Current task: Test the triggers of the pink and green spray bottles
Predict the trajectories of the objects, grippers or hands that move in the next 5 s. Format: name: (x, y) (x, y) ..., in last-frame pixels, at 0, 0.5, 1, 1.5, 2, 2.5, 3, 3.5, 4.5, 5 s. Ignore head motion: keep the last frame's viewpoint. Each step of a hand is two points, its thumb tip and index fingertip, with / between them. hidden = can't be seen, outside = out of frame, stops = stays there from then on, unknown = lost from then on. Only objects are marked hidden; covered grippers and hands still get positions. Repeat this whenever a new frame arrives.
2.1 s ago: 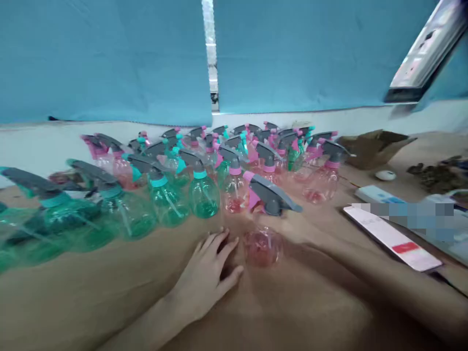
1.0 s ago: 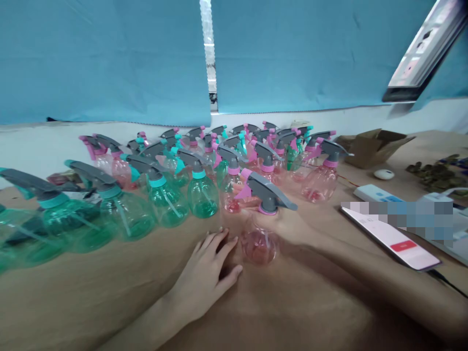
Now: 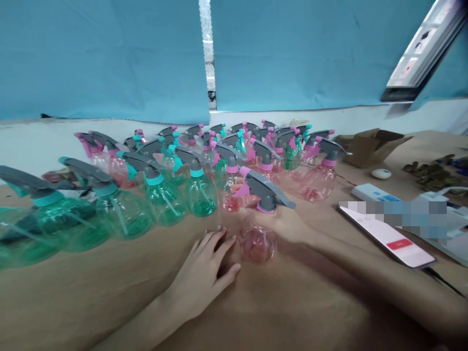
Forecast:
right hand: (244, 210)/(247, 211) (248, 210)/(249, 211) (249, 210)/(249, 210) (252, 213)/(251, 214) (251, 215)/(250, 216) (250, 215)/(256, 220) (251, 216)/(253, 219) stops

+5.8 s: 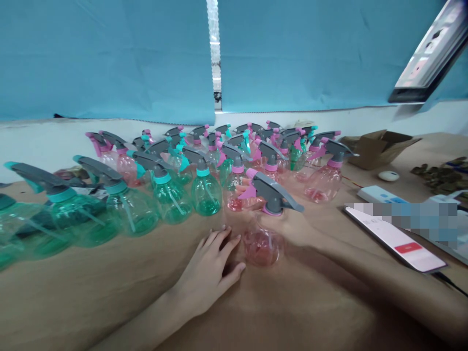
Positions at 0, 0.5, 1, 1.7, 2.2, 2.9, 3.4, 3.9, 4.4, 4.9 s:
pink spray bottle: (267, 226) (267, 226) (267, 226) (267, 226) (267, 226) (267, 226) (276, 225) (285, 223) (315, 192) (299, 176)
left hand: (241, 265)/(239, 240) (241, 265)/(239, 240) (241, 265)/(239, 239) (241, 265)/(240, 240) (241, 265)/(240, 239) (241, 265)/(240, 240) (240, 264)/(241, 240) (242, 259)/(241, 238) (283, 263)/(283, 242) (298, 243)/(297, 225)

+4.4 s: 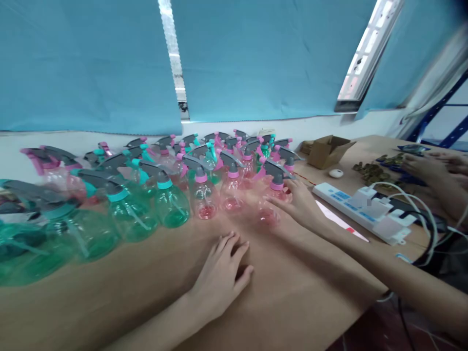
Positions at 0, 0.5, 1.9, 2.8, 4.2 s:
pink spray bottle: (272, 197) (261, 182) stops
pink spray bottle: (287, 171) (287, 171) (284, 175) (278, 212) (200, 238)
left hand: (247, 267)/(248, 246) (262, 246)/(261, 228) (272, 229)/(273, 218) (271, 250)/(258, 210) (193, 288)/(189, 253)
right hand: (268, 198)/(276, 190) (257, 177)/(265, 175) (277, 181)/(282, 165) (269, 232)/(275, 209) (189, 227)/(176, 218)

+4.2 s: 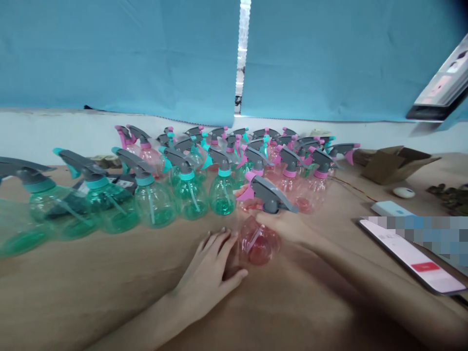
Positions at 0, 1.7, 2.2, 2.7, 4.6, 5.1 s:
right hand: (254, 212)/(241, 201) (254, 213)/(254, 214) stops

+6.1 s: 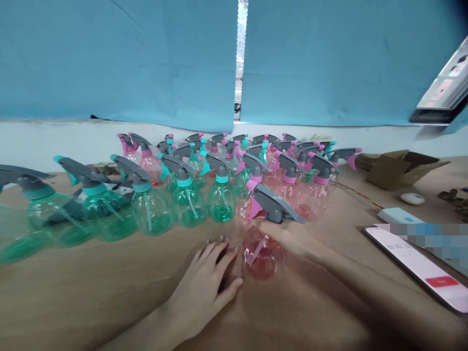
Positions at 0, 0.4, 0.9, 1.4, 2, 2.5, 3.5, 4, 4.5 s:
right hand: (257, 221)/(257, 227) (252, 218)/(248, 217) (250, 218)/(252, 223) (246, 221)/(254, 224) (249, 222)/(250, 223) (253, 223)/(252, 223) (256, 223)/(258, 227) (256, 223)/(254, 221) (257, 224)/(255, 225)

